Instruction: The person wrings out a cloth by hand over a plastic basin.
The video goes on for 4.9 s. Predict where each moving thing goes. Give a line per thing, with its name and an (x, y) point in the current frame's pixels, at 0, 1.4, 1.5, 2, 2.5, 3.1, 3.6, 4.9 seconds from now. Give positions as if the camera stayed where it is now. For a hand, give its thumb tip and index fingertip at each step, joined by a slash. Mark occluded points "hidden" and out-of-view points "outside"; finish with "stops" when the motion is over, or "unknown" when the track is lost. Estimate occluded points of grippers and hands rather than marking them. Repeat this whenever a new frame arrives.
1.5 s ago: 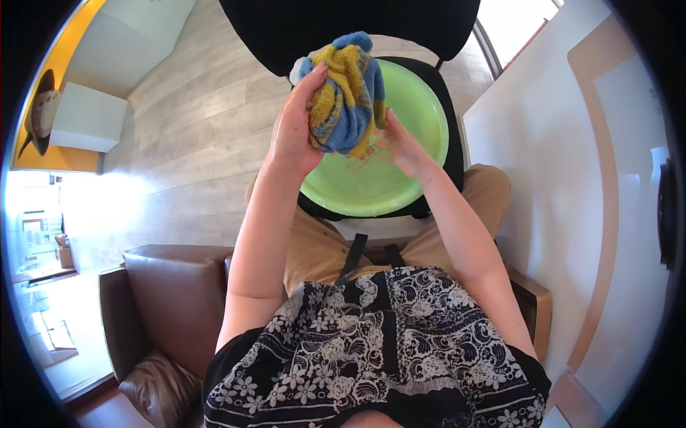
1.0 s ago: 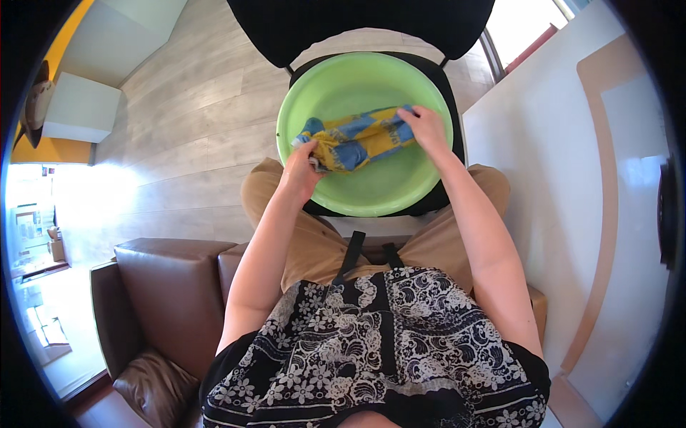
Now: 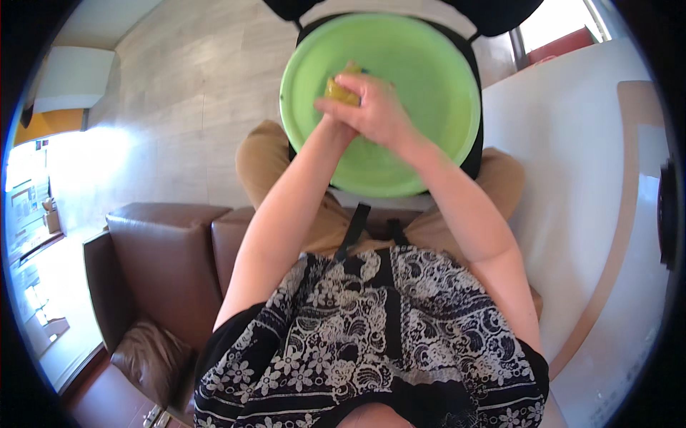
blue and yellow cloth: (346, 90) (350, 111) (325, 109) (380, 134) (383, 119) (372, 104) (381, 98) (401, 113)
left hand: (355, 82)/(369, 83) (339, 87)/(355, 94) (330, 84)/(355, 90) (365, 106)/(380, 108) (347, 108)/(353, 109) (365, 105)/(381, 106) (363, 100)/(382, 102) (376, 116)/(370, 125)
right hand: (321, 106)/(339, 95) (339, 101)/(347, 94) (316, 122)/(329, 113) (376, 97)/(384, 106) (400, 90)/(414, 88) (339, 121)/(360, 124) (365, 101)/(377, 110) (432, 97)/(423, 99)

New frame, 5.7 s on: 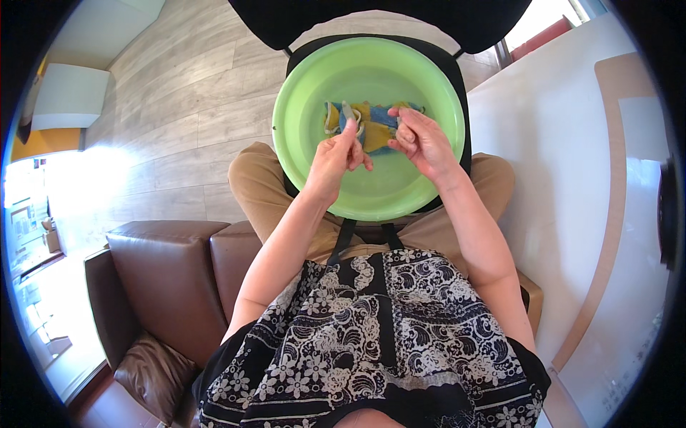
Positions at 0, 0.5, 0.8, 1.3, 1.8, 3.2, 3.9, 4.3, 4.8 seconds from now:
left hand: (352, 124)/(355, 155) (374, 136)/(387, 138) (373, 135)/(385, 133) (370, 135)/(386, 131) (365, 131)/(384, 131) (382, 144)/(388, 134) (355, 130)/(378, 125) (358, 126)/(385, 122) (338, 119)/(375, 115)
right hand: (405, 111)/(389, 116) (412, 120)/(392, 121) (410, 126)/(398, 134) (395, 137)/(393, 146) (401, 137)/(391, 144) (396, 135)/(393, 142) (403, 131)/(395, 138) (413, 132)/(393, 138) (421, 131)/(389, 133)

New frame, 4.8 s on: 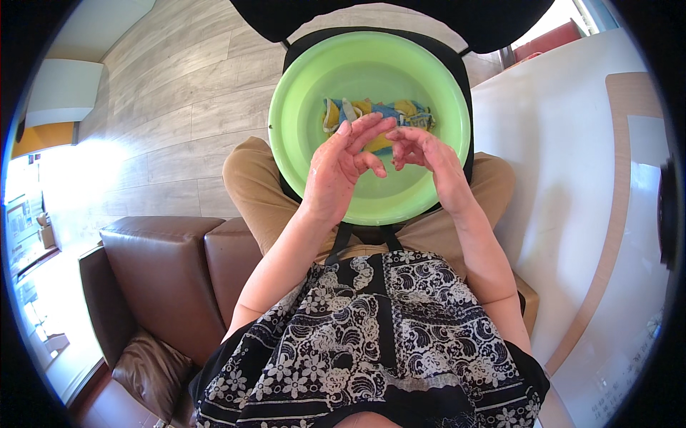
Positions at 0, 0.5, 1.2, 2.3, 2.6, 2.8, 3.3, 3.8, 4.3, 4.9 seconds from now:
left hand: (339, 122)/(378, 116) (325, 119)/(366, 109) (377, 141)/(380, 132) (367, 141)/(366, 129) (384, 147)/(385, 134) (414, 156)/(417, 138) (422, 154)/(427, 145) (412, 153)/(407, 141) (375, 135)/(382, 129) (337, 133)/(362, 114)
right hand: (427, 137)/(393, 136) (431, 139)/(394, 138) (418, 154)/(390, 134) (471, 135)/(389, 124) (464, 132)/(393, 123) (456, 133)/(390, 126) (442, 134)/(401, 115) (439, 137)/(387, 123) unknown

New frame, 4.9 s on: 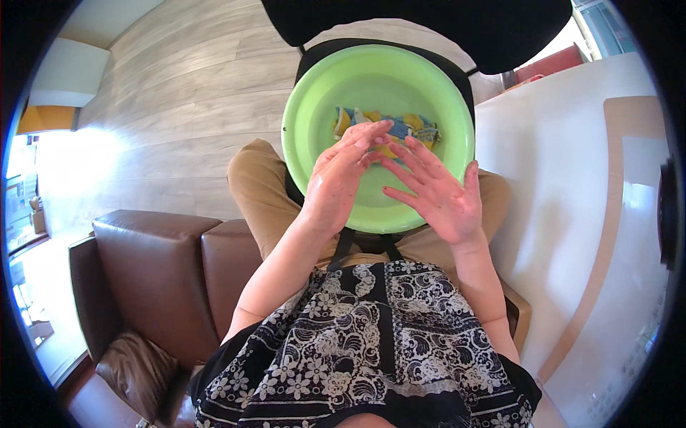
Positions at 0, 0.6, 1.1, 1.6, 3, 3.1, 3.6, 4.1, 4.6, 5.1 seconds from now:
left hand: (359, 140)/(382, 124) (307, 143)/(282, 119) (305, 149)/(281, 129) (304, 164)/(286, 146) (363, 182)/(373, 174) (363, 186)/(375, 173) (370, 195)/(386, 167) (328, 164)/(377, 149) (296, 149)/(361, 129) (273, 156)/(382, 132)
right hand: (480, 158)/(409, 138) (458, 155)/(400, 138) (457, 158)/(404, 141) (454, 160)/(404, 143) (387, 174)/(387, 163) (389, 170)/(393, 165) (397, 166)/(403, 159) (430, 147)/(407, 142) (418, 157)/(405, 140) (415, 166)/(416, 136)

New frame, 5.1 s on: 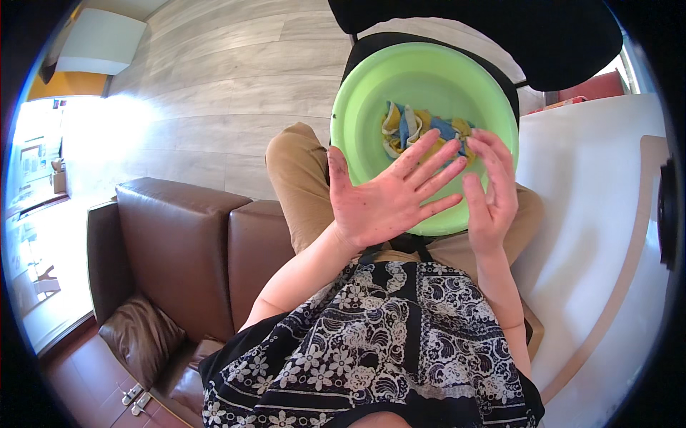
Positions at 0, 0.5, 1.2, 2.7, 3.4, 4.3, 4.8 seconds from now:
left hand: (327, 142)/(437, 132) (343, 150)/(450, 136) (363, 161)/(419, 132) (260, 135)/(289, 109) (327, 125)/(322, 109) (326, 131)/(319, 115) (329, 136)/(343, 132)
right hand: (467, 172)/(471, 142) (406, 175)/(408, 157) (402, 185)/(405, 173) (346, 123)/(361, 117) (342, 124)/(349, 123) (352, 131)/(350, 127) (370, 147)/(362, 144)

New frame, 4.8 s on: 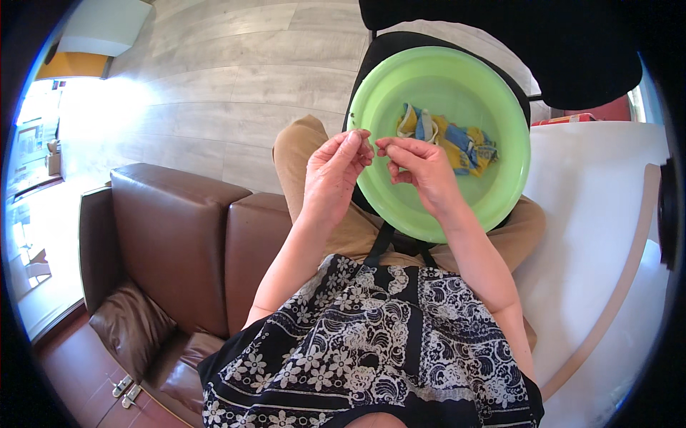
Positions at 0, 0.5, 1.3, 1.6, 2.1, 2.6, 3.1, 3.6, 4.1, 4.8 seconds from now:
blue and yellow cloth: (447, 139) (447, 139) (447, 139) (447, 139) (447, 139) (447, 139) (437, 142) (433, 131) (439, 146) (431, 133)
left hand: (349, 137)/(364, 133) (391, 158)/(405, 162) (423, 179)/(429, 190) (424, 181)/(430, 191) (426, 175)/(439, 188) (420, 166)/(447, 184) (414, 128)/(400, 117) (426, 114)/(437, 119) (432, 129)/(437, 131) (424, 110)/(442, 123)
right hand: (390, 151)/(381, 146) (420, 175)/(418, 157) (443, 192)/(449, 183) (445, 193)/(452, 186) (449, 189)/(452, 186) (461, 179)/(451, 170) (453, 149)/(462, 126) (425, 142)/(435, 130) (448, 112)/(453, 118) (422, 138)/(431, 131)

